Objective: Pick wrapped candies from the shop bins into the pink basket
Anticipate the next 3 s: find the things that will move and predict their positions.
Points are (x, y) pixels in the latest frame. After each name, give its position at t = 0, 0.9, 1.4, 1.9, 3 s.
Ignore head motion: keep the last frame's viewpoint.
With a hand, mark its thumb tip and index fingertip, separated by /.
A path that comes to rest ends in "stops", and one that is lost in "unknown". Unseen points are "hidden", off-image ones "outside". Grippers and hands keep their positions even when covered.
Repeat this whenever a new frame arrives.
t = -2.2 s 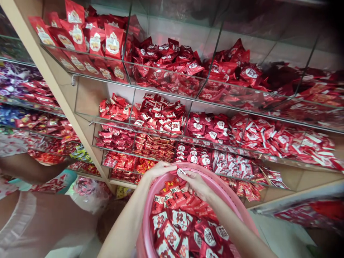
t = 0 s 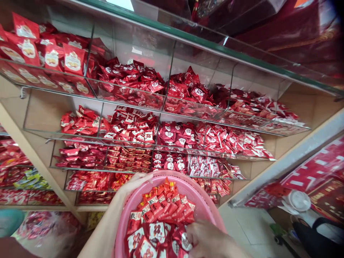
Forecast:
pink plastic basket: (168, 228) (170, 221) (172, 226) (171, 237) (171, 243)
dark red candy packet with white label: hidden (178, 141) (172, 152) (151, 188) (155, 186)
right hand: (191, 249)/(195, 245) (176, 140)/(176, 143) (178, 151)/(177, 151) (160, 196)/(155, 195) (162, 185)/(164, 193)

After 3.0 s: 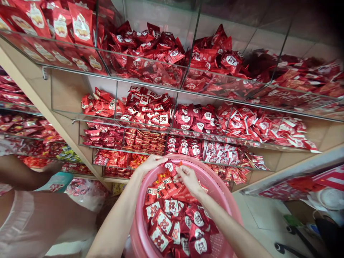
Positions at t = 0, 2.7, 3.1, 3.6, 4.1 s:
pink plastic basket: (184, 217) (167, 177) (177, 195) (181, 197) (184, 200)
dark red candy packet with white label: (169, 167) (169, 169) (170, 169) (170, 159) (169, 165)
left hand: (167, 160)/(166, 166) (164, 168)/(165, 167) (165, 167)/(165, 168) (165, 159)/(164, 166) (166, 164)/(167, 166)
right hand: (177, 167)/(178, 174) (175, 163)/(170, 164) (167, 160)/(169, 164) (176, 157)/(177, 159) (173, 160)/(172, 164)

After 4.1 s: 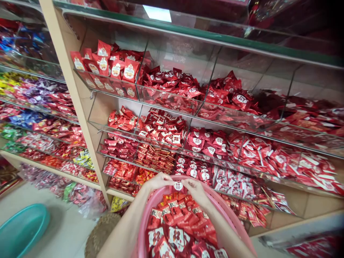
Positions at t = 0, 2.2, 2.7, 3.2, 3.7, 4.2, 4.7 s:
pink plastic basket: (191, 229) (190, 223) (194, 224) (189, 223) (187, 213) (191, 218) (193, 234)
dark red candy packet with white label: hidden hidden hidden hidden hidden (194, 141) (180, 185)
left hand: (175, 184)/(175, 186) (176, 178)/(169, 186) (177, 177)/(169, 186) (177, 177)/(170, 185) (177, 176)/(171, 185) (178, 176)/(171, 184) (172, 171)/(172, 186)

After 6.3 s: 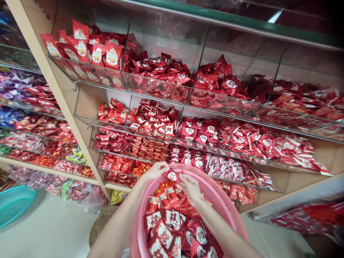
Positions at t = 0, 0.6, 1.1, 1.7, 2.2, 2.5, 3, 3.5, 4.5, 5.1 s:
pink plastic basket: (187, 222) (185, 224) (185, 224) (186, 224) (186, 224) (186, 221) (185, 226) (184, 224) (184, 197) (182, 204)
dark red candy packet with white label: (172, 176) (172, 180) (172, 176) (174, 168) (173, 165) (173, 164) (177, 167) (195, 227) hidden hidden
left hand: (171, 169)/(169, 171) (171, 171)/(170, 174) (171, 172)/(169, 175) (171, 170)/(168, 176) (171, 173)/(169, 175) (170, 173)/(167, 176) (172, 170)/(168, 175) (173, 166)/(167, 173) (177, 168)/(171, 176) (183, 166)/(173, 175)
right hand: (180, 175)/(180, 178) (172, 176)/(175, 179) (175, 175)/(175, 176) (179, 166)/(178, 168) (178, 167)/(179, 168) (178, 167)/(179, 169) (175, 170)/(177, 167) (194, 227)/(192, 224) (206, 174)/(204, 178) (194, 175)/(193, 179)

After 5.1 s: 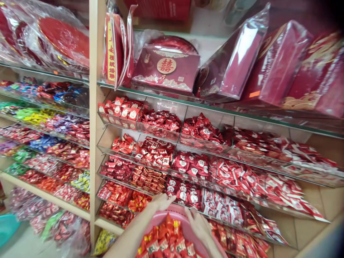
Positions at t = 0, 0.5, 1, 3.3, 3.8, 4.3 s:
pink plastic basket: (175, 240) outside outside outside outside outside
left hand: (177, 196)/(169, 206) (210, 229)/(198, 239) (239, 251)/outside (178, 203)/(169, 217) (175, 201)/(165, 215) (177, 200)/(167, 210)
right hand: (188, 207)/(189, 213) (225, 240)/(222, 241) outside (191, 170)/(191, 168) (190, 168)/(188, 170) (199, 161)/(196, 161)

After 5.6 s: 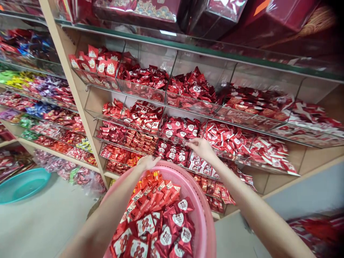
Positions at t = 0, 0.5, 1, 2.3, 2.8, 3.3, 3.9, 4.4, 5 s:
pink plastic basket: hidden (159, 213) (157, 222) (162, 215) (161, 210) (160, 203) (160, 200) (162, 212) (161, 235)
dark red candy packet with white label: hidden hidden hidden hidden hidden hidden (182, 125) (173, 160) (188, 200)
right hand: (188, 144)/(188, 147) (177, 131)/(186, 129) unknown

